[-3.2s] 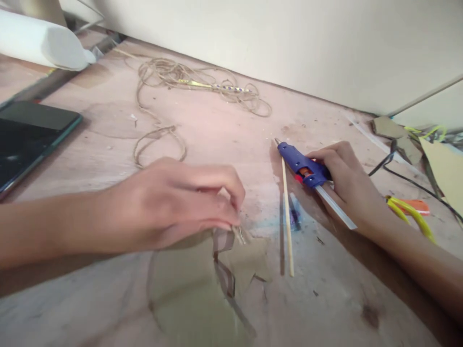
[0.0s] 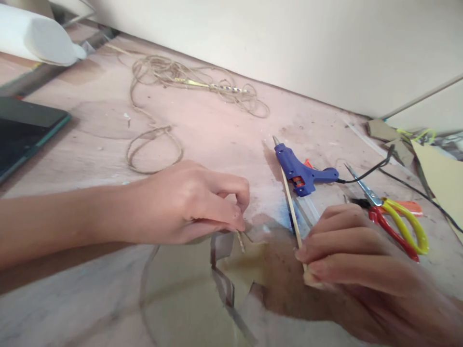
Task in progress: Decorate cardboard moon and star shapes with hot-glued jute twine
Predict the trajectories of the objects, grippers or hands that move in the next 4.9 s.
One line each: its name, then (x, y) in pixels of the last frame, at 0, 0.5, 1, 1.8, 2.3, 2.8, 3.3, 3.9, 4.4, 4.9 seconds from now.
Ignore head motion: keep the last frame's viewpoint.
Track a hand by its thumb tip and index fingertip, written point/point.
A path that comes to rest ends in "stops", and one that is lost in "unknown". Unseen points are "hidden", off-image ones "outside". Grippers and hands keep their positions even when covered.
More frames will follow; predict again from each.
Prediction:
blue hot glue gun: (297, 172) (297, 172) (297, 172) (297, 172) (294, 174) (325, 224) (312, 228) (312, 228) (314, 229) (312, 235)
cardboard star: (242, 271) (242, 271) (242, 271) (265, 259) stops
cardboard crescent moon: (181, 297) (181, 297) (181, 297) (221, 291) (217, 295) (205, 282) (210, 274) (210, 275) (209, 280) (207, 281)
short piece of jute twine: (240, 240) (241, 242) (248, 233) stops
left hand: (237, 219)/(238, 236) (234, 240)/(226, 251) (216, 229)/(260, 223) (232, 235)/(263, 207) (228, 243)/(259, 211) (224, 221)/(234, 204) (226, 212)/(236, 201) (227, 211)/(237, 200) (217, 211)/(233, 201) (220, 214)/(233, 200)
right hand: (299, 264)/(294, 272) (308, 252)/(337, 279) (283, 247)/(265, 223) (278, 275)/(264, 245) (319, 186)/(301, 169) (298, 231)/(298, 215) (289, 232)/(290, 224) (291, 230)/(292, 226) (294, 233)/(296, 229) (292, 234)/(297, 236)

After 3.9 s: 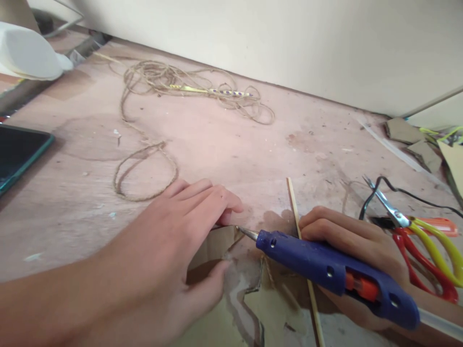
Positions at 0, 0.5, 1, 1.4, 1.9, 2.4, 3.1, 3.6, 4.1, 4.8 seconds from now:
blue hot glue gun: (331, 270) (334, 272) (333, 282) (320, 183) (317, 172) stops
cardboard star: (274, 307) (274, 307) (274, 307) (274, 307) (274, 308) (262, 313) (262, 314) (263, 319) (259, 313) (259, 313)
cardboard crescent moon: (210, 329) (210, 331) (206, 333) (200, 331) (199, 335) (205, 342) outside outside outside (202, 343)
short piece of jute twine: (268, 271) (268, 271) (268, 271) (268, 271) (268, 271) (268, 271) (257, 256) (255, 254) (250, 248) (251, 248)
left hand: (229, 244)/(241, 230) (218, 241)/(236, 230) (221, 247)/(236, 229) (224, 242)/(242, 229) (224, 294)/(213, 260) (233, 286)/(213, 268) (242, 303)/(221, 305) (233, 297)/(218, 293) (231, 276)/(243, 261) (236, 264)/(250, 239)
right hand: (303, 259)/(304, 257) (307, 262)/(310, 261) (305, 266)/(311, 269) (318, 193)/(317, 173) (274, 314)/(278, 289) (262, 314)/(278, 288) (263, 259)/(269, 269) (254, 258)/(264, 273) (249, 249)/(260, 264) (254, 249)/(262, 264)

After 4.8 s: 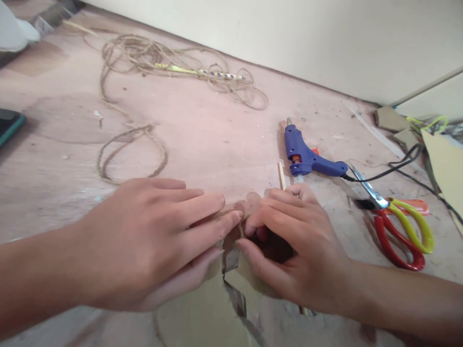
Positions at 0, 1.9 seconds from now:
left hand: (225, 241)/(240, 221) (219, 238)/(227, 221)

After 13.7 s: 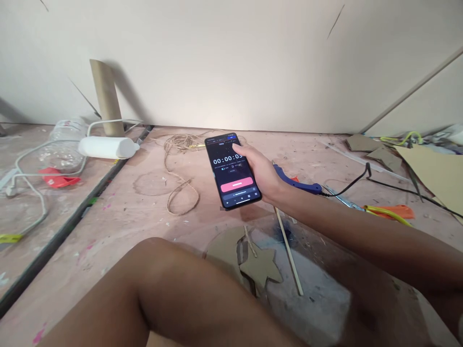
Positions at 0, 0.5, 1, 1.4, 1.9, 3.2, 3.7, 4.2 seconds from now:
black smartphone: (232, 171) (236, 172) (257, 196) (248, 200) (237, 192) (236, 206) stops
right hand: (224, 142)/(227, 148) (227, 145)/(230, 150) (249, 175)/(247, 171) (245, 190)/(237, 178) (244, 197)/(237, 167) (240, 208)/(235, 174) (243, 200)/(234, 174) (244, 199)/(234, 175)

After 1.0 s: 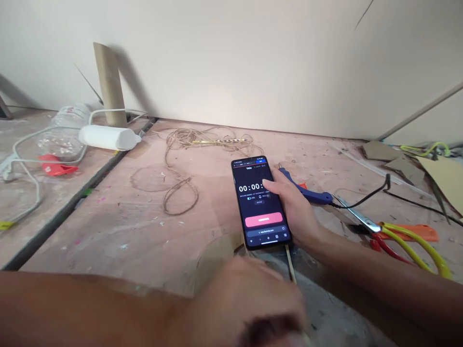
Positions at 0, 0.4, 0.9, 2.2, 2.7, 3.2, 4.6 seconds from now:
black smartphone: (260, 201) (251, 205) (238, 196) (236, 211) (236, 210) (237, 211) (234, 201)
left hand: (323, 321)/(262, 337) (220, 215)/(221, 182) (227, 234)/(230, 174) (219, 215)/(217, 168) (216, 214)/(210, 165) (218, 211)/(214, 168) (223, 202)/(210, 160)
right hand: (253, 178)/(251, 173) (247, 195)/(240, 179) (246, 203)/(241, 168) (240, 214)/(238, 176) (244, 205)/(237, 175) (246, 204)/(237, 176) (249, 208)/(244, 183)

